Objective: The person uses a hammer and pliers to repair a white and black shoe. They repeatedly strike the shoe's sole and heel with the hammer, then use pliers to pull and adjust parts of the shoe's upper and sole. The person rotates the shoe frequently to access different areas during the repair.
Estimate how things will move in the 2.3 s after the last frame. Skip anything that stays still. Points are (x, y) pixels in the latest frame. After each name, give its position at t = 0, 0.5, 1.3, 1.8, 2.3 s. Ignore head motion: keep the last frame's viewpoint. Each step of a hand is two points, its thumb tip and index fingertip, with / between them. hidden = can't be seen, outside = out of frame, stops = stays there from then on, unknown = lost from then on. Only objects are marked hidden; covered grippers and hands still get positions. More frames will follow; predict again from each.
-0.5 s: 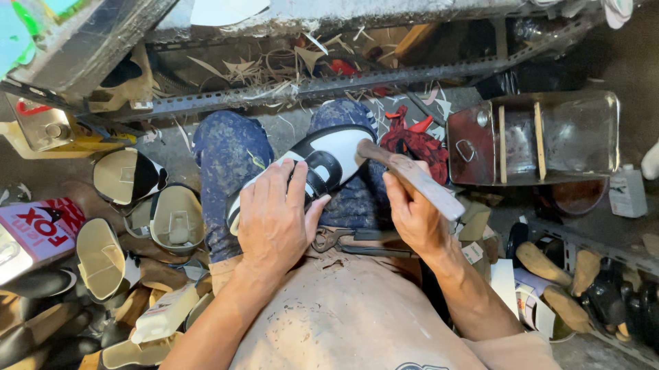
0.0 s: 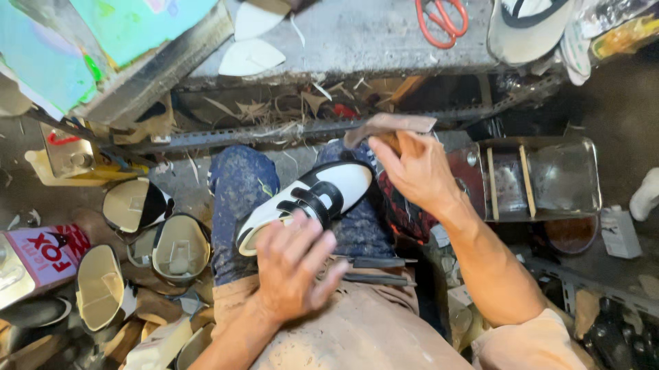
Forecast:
white and black strap shoe: (307, 206) (275, 206) (280, 215) (286, 228) (262, 216)
wooden-handled hammer: (391, 136) (380, 35) (382, 53) stops
left hand: (346, 266)/(334, 235) (275, 230)/(275, 192) (236, 207)/(279, 173) (248, 213)/(294, 184) (219, 206)/(265, 180)
right hand: (373, 142)/(391, 145) (378, 53)/(378, 22) (332, 263)/(330, 216) (306, 270)/(310, 220) (352, 232)/(343, 207)

